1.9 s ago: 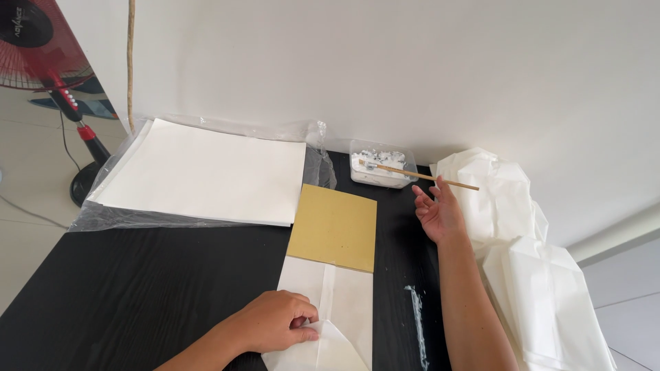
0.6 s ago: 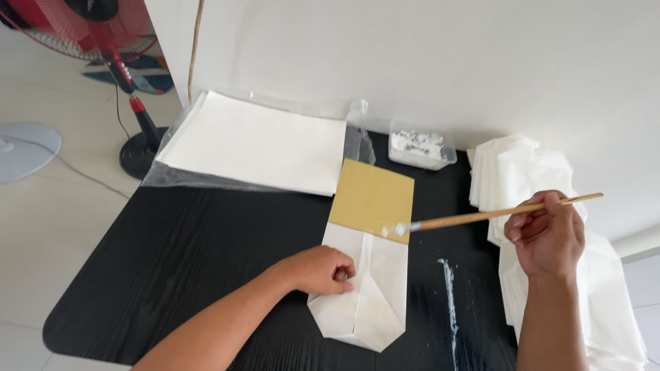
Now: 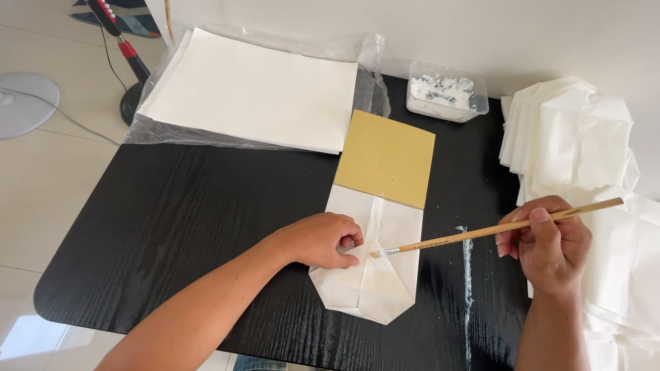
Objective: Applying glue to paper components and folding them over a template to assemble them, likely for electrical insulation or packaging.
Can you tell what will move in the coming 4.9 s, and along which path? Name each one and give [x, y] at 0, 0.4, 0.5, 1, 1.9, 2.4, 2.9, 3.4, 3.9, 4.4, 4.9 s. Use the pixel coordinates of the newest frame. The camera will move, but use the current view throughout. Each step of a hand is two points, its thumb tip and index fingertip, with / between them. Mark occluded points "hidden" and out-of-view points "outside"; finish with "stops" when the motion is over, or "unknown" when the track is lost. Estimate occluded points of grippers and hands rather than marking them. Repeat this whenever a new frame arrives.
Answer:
wooden glue brush: [497, 229] [506, 233] [510, 236] [494, 239] [514, 233] [512, 235] [512, 242] [512, 241] [506, 239] stops
right hand: [538, 210]/[517, 224] [551, 216]/[529, 228] [553, 219]/[533, 231] [535, 221]/[513, 232] [560, 218]/[538, 229] [558, 230]/[540, 231] [553, 231]/[539, 237] [551, 230]/[536, 237] stops

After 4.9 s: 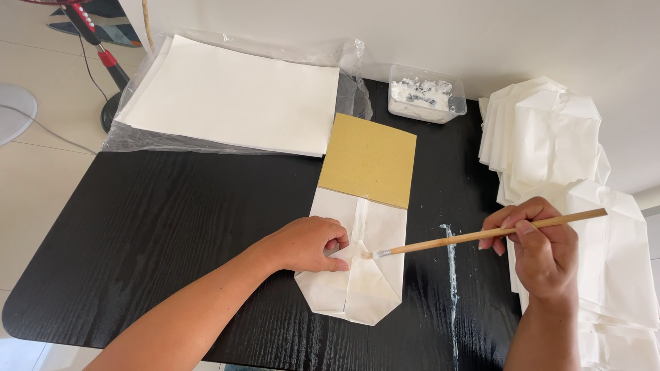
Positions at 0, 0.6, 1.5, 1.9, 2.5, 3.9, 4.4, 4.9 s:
wooden glue brush: [485, 234] [489, 236] [494, 238] [485, 232] [492, 236] [486, 225] [464, 231] [480, 234]
left hand: [346, 270]/[338, 256] [345, 269]/[337, 256] [344, 269]/[336, 256] [344, 269]/[336, 257] [343, 269]/[337, 257] [344, 270]/[335, 257] [341, 279]/[336, 257] [337, 282]/[333, 256]
right hand: [523, 221]/[509, 229] [526, 221]/[511, 233] [527, 218]/[511, 233] [525, 217]/[511, 228] [529, 215]/[515, 230] [529, 212]/[516, 223] [500, 210]/[488, 224] [517, 214]/[505, 228]

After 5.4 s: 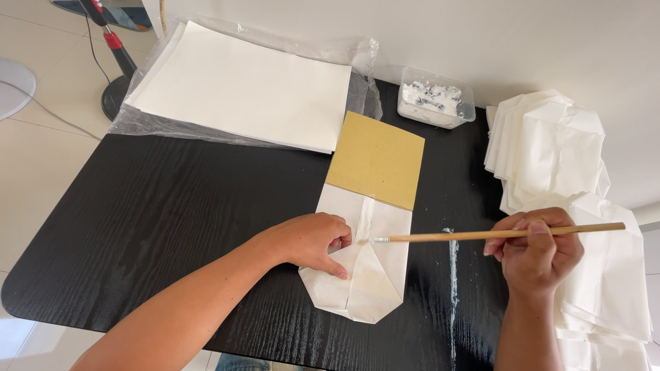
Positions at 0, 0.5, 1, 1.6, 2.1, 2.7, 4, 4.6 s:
wooden glue brush: [493, 234] [487, 235] [469, 243] [467, 253] [457, 258] [457, 265] [480, 254] [473, 257]
right hand: [535, 221]/[519, 231] [523, 223]/[508, 234] [513, 233]/[495, 241] [498, 243]/[486, 248] [488, 249]/[478, 254] [494, 258]/[479, 261] [511, 242]/[497, 252] [504, 246]/[493, 255]

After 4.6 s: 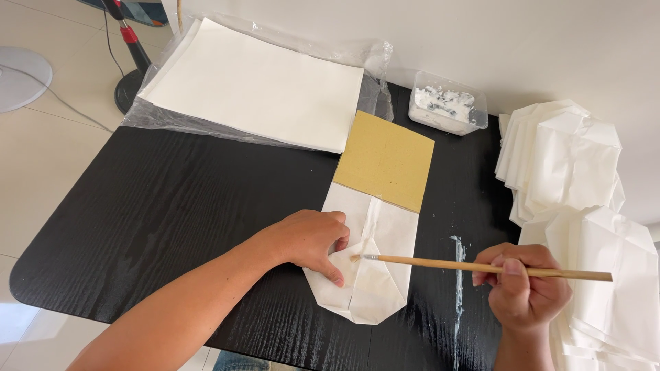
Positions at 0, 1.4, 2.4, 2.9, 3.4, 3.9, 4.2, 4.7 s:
wooden glue brush: [481, 267] [484, 264] [492, 265] [487, 264] [484, 264] [498, 261] [475, 263] [484, 266]
right hand: [514, 257]/[502, 267] [518, 255]/[501, 266] [533, 260]/[523, 263] [531, 261]/[520, 265] [526, 264]/[521, 265] [535, 261]/[540, 261] [515, 262]/[533, 266] [522, 269]/[542, 272]

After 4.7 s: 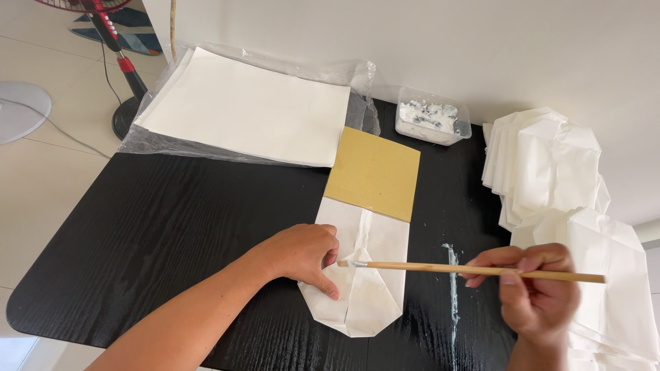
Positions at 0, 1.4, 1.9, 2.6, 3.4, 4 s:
wooden glue brush: [470, 269] [469, 267] [463, 267] [492, 261] [480, 250] [489, 249]
right hand: [506, 270]/[525, 272] [500, 266]/[519, 268] [496, 265]/[515, 268] [527, 260]/[545, 264] [516, 245]/[528, 255] [529, 247]/[541, 253]

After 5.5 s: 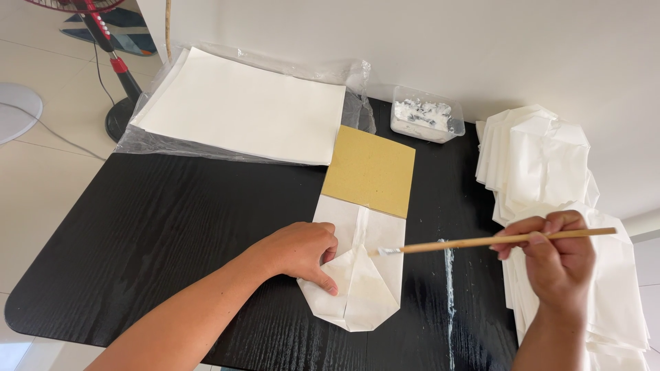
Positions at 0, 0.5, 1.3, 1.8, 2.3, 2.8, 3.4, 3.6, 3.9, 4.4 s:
wooden glue brush: [493, 240] [492, 249] [519, 155] [471, 132] stops
white folded paper bag: [355, 263] [355, 262] [356, 265] [363, 253] [367, 247] [367, 244] stops
left hand: [333, 296]/[321, 266] [334, 296]/[321, 266] [335, 298]/[328, 265] [344, 287]/[338, 256] [348, 277]/[346, 250] [350, 274]/[351, 258] [359, 300]/[352, 264] [357, 324]/[352, 264] [356, 298]/[348, 269] [359, 287]/[356, 260]
right hand: [532, 231]/[534, 241] [529, 236]/[541, 250] [543, 164]/[539, 166] [454, 171]/[471, 170] [388, 273]/[383, 256] [391, 273]/[383, 267] [388, 288]/[361, 272] [388, 298]/[362, 278] [372, 306]/[367, 282] [367, 282]/[386, 279]

